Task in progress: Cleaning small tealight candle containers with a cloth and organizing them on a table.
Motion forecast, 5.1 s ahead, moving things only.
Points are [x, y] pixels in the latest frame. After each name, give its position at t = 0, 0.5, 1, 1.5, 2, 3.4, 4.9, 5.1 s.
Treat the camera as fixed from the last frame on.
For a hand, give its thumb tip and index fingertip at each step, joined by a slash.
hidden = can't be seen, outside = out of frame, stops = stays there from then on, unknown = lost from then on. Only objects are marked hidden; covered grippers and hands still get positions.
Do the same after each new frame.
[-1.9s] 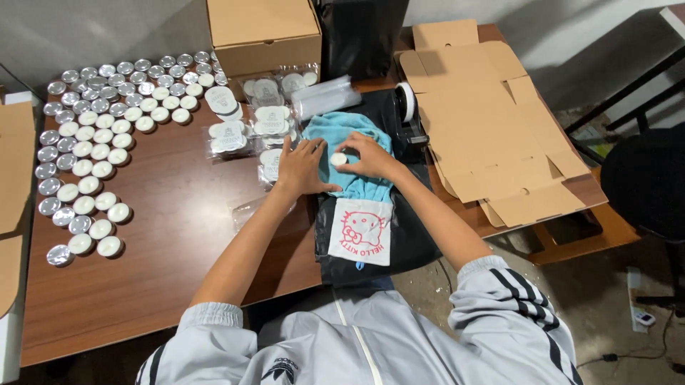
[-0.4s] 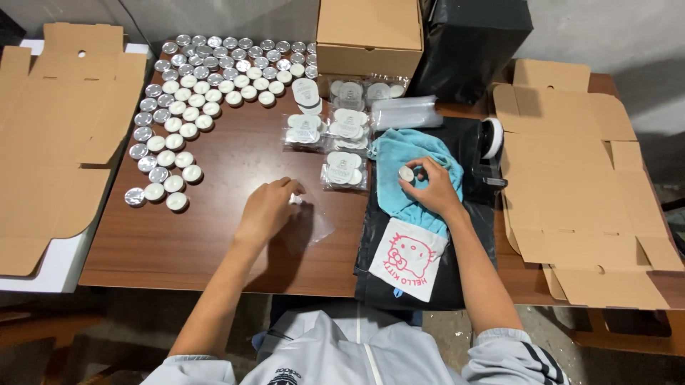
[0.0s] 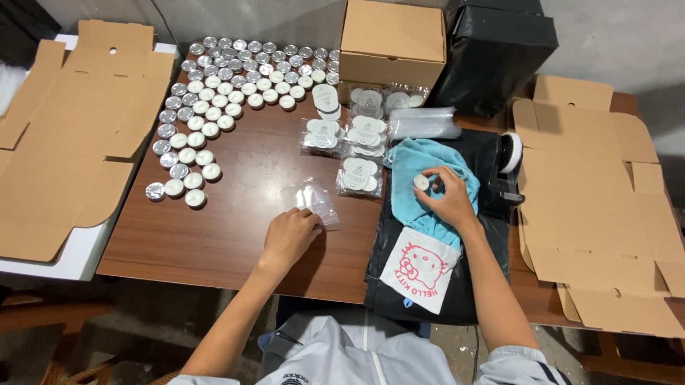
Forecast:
white tealight candle: [421, 182] [357, 227] [332, 235] [335, 233] [331, 238] [322, 209] [314, 193] [314, 193]
small clear plastic bag: [310, 203] [299, 190] [302, 186] [305, 185] [306, 185] [305, 187] [309, 193] [312, 194]
left hand: [318, 235]/[314, 229] [313, 214]/[310, 212] [314, 226]/[312, 213] [306, 213]/[311, 208] [313, 210]/[313, 200] [308, 216]/[308, 212] [301, 226]/[301, 223] [300, 227]/[301, 223]
right hand: [416, 188]/[422, 174] [355, 243]/[351, 220] [327, 248]/[323, 225] [331, 245]/[330, 223] [329, 248]/[329, 229] [327, 222]/[329, 210] [319, 216]/[325, 202] [317, 216]/[324, 203]

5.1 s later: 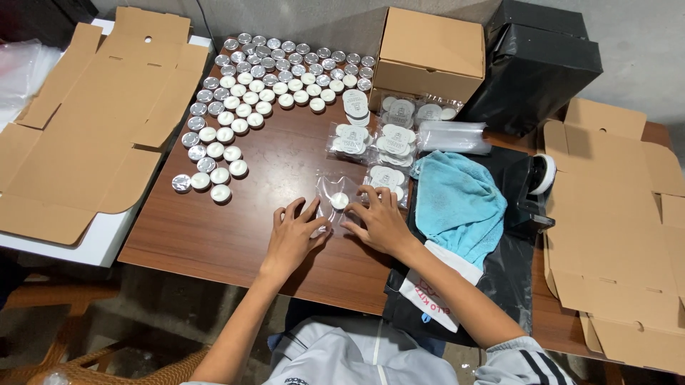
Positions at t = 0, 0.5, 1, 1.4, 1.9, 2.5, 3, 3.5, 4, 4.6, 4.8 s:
white tealight candle: [339, 200] [337, 197] [334, 193] [333, 186] [332, 185] [325, 185] stops
white tealight candle: [239, 168] [239, 168] [239, 168] [239, 168] [239, 168] [239, 168] [237, 169] [267, 180] [423, 191] [446, 194] [446, 203]
left hand: [325, 234]/[326, 230] [322, 236]/[322, 233] [321, 237]/[330, 234] [333, 243]/[331, 223] [336, 248]/[335, 229] [338, 251]/[338, 227] [257, 188]/[239, 171] [273, 189]/[268, 182] [420, 201]/[427, 172] [436, 227]/[444, 181] [436, 227]/[443, 180]
right hand: [344, 224]/[351, 212] [342, 220]/[344, 203] [340, 221]/[344, 204] [335, 217]/[338, 199] [332, 211]/[338, 195] [332, 211]/[331, 186] [415, 203]/[414, 188] [467, 200]/[466, 191] [468, 203]/[467, 193] [441, 200]/[448, 187] [439, 210]/[446, 196]

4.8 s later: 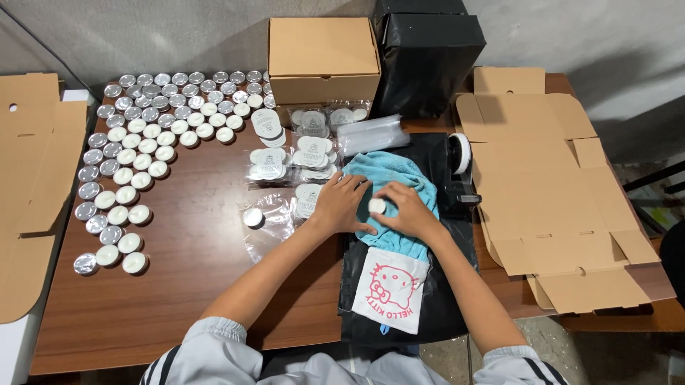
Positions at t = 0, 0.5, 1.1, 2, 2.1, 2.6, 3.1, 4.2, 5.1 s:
white tealight candle: [377, 206] [383, 204] [380, 200] [386, 199] [387, 195] [380, 204] [384, 198] [384, 197] [388, 194]
right hand: [371, 215]/[375, 199] [377, 212]/[381, 196] [377, 207]/[379, 194] [384, 211]/[388, 194] [385, 206]/[388, 192] [376, 215]/[379, 199] [379, 206]/[385, 193] [378, 208]/[378, 188] [383, 201]/[381, 182]

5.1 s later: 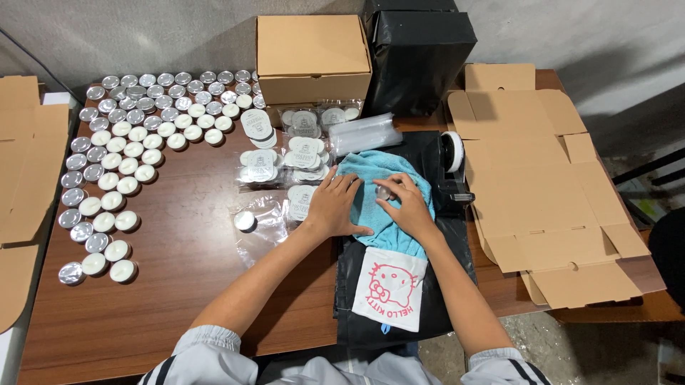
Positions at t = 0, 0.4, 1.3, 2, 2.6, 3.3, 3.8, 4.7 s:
white tealight candle: [382, 194] [381, 194] [378, 208] [379, 201] [377, 196] stops
right hand: [377, 200]/[374, 182] [378, 205]/[379, 184] [377, 208]/[374, 199] [375, 207]/[378, 194] [374, 206]/[372, 189] stops

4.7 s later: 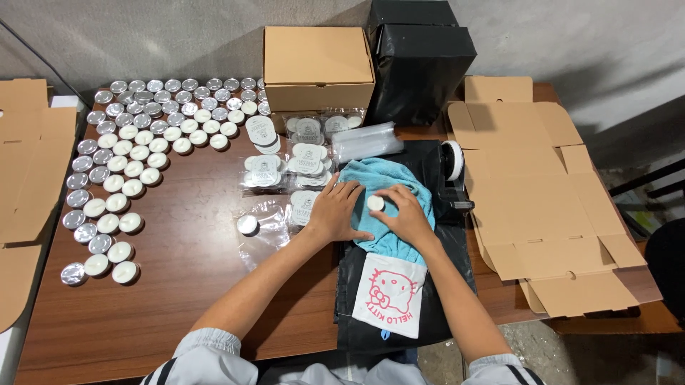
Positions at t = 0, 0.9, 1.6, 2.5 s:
white tealight candle: [375, 203] [369, 218] [375, 210] [376, 205]
right hand: [371, 214]/[375, 195] [365, 231]/[367, 212] [376, 219]/[371, 199] [373, 214]/[374, 198]

